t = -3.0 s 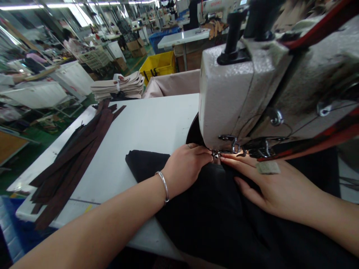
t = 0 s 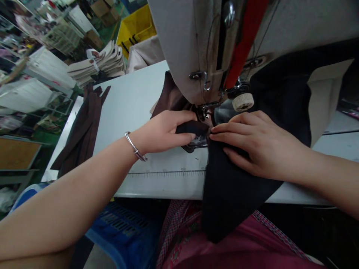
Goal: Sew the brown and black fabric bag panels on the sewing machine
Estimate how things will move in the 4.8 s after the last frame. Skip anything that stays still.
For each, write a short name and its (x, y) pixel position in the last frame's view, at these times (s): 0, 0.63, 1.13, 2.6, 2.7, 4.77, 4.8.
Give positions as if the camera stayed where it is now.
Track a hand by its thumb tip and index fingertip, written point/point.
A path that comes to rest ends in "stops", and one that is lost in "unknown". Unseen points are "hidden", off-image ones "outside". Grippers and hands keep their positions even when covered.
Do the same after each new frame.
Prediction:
black and brown bag panel with beige pocket: (236, 153) (233, 148) (229, 144) (203, 138) (204, 132) (200, 133) (200, 133)
left hand: (194, 136)/(196, 131) (196, 148)/(204, 140) (210, 152)/(209, 129) (130, 200)/(119, 175) (146, 234)/(99, 185) (228, 213)/(228, 212) (229, 213)/(228, 212)

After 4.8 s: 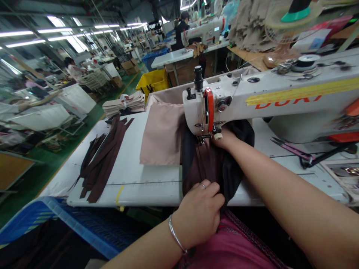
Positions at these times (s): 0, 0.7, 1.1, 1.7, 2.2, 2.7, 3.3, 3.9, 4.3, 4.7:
black and brown bag panel with beige pocket: (199, 153) (202, 157) (205, 156) (208, 155) (207, 156) (206, 157) (206, 150) (202, 146) (198, 141) (199, 140)
left hand: (220, 210)/(220, 210) (191, 197)/(197, 194) (187, 192)/(195, 183) (203, 180)/(202, 187) (203, 179)/(200, 186) (211, 217)/(212, 202) (207, 173)/(210, 160) (206, 165)/(209, 153) (204, 159)/(207, 150) (195, 171)/(200, 161)

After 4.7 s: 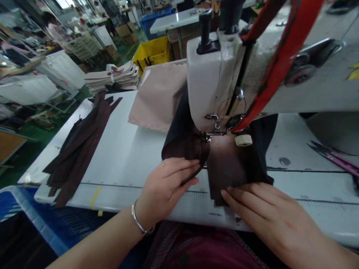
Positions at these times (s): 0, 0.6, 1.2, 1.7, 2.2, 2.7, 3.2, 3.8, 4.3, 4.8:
black and brown bag panel with beige pocket: (205, 138) (208, 142) (207, 143) (208, 143) (205, 139) (198, 135) (191, 124) (187, 106) (185, 96) (183, 81)
left hand: (195, 185)/(204, 171) (210, 210)/(216, 203) (210, 212)/(218, 209) (212, 214)/(220, 208) (214, 217)/(216, 209) (216, 207)/(219, 171) (211, 180)/(212, 172) (209, 157)/(210, 153) (206, 141)/(205, 141) (192, 132)/(196, 130)
right hand: (247, 214)/(224, 197) (235, 220)/(223, 208) (236, 219)/(226, 214) (234, 222)/(227, 221) (235, 231)/(218, 214) (234, 220)/(216, 207) (228, 197)/(211, 182) (224, 170)/(212, 160) (221, 156)/(211, 145) (220, 154)/(213, 147)

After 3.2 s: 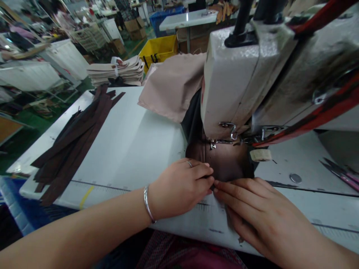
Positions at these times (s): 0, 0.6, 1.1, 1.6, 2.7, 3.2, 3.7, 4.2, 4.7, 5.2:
black and brown bag panel with beige pocket: (195, 127) (193, 108) (191, 96) (190, 81) hidden hidden (143, 131) (143, 131) (143, 131) (139, 136)
small narrow brown strap: hidden hidden hidden hidden hidden hidden hidden outside hidden (181, 146)
left hand: (213, 191)/(215, 182) (212, 164)/(214, 160) (210, 147)/(208, 146) (196, 136)/(200, 133) unknown
right hand: (231, 212)/(214, 194) (229, 181)/(215, 168) (225, 165)/(216, 152) (225, 162)/(217, 153) unknown

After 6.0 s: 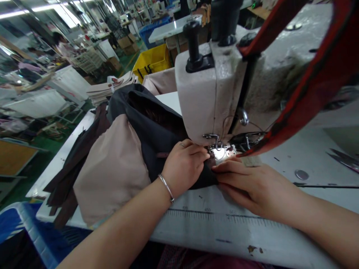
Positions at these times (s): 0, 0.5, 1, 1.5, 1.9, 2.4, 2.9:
black and brown bag panel with beige pocket: (139, 149) (139, 150) (145, 141) (145, 140) (146, 137) (146, 137) (149, 131)
small narrow brown strap: (182, 157) (184, 158) (185, 153) (185, 152) (185, 151) (183, 149) hidden
left hand: (205, 157)/(210, 159) (208, 157)/(212, 158) (205, 158)/(211, 157) (204, 159)/(212, 159) (204, 158)/(210, 158) (205, 154)/(209, 156) (184, 136)/(188, 130)
right hand: (225, 185)/(214, 184) (226, 185)/(215, 182) (225, 183)/(212, 170) (224, 184)/(212, 170) (223, 182)/(213, 169) (222, 178)/(213, 166) (220, 178)/(210, 166)

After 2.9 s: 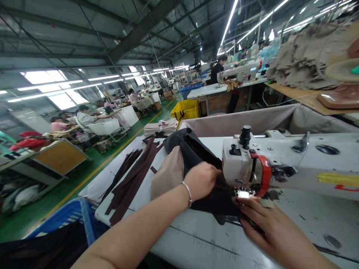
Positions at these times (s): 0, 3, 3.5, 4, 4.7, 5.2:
left hand: (215, 174)/(218, 170) (233, 267)/(234, 220) outside/(249, 242) (266, 243)/(273, 237) (309, 253)/(319, 236) (303, 245)/(313, 227)

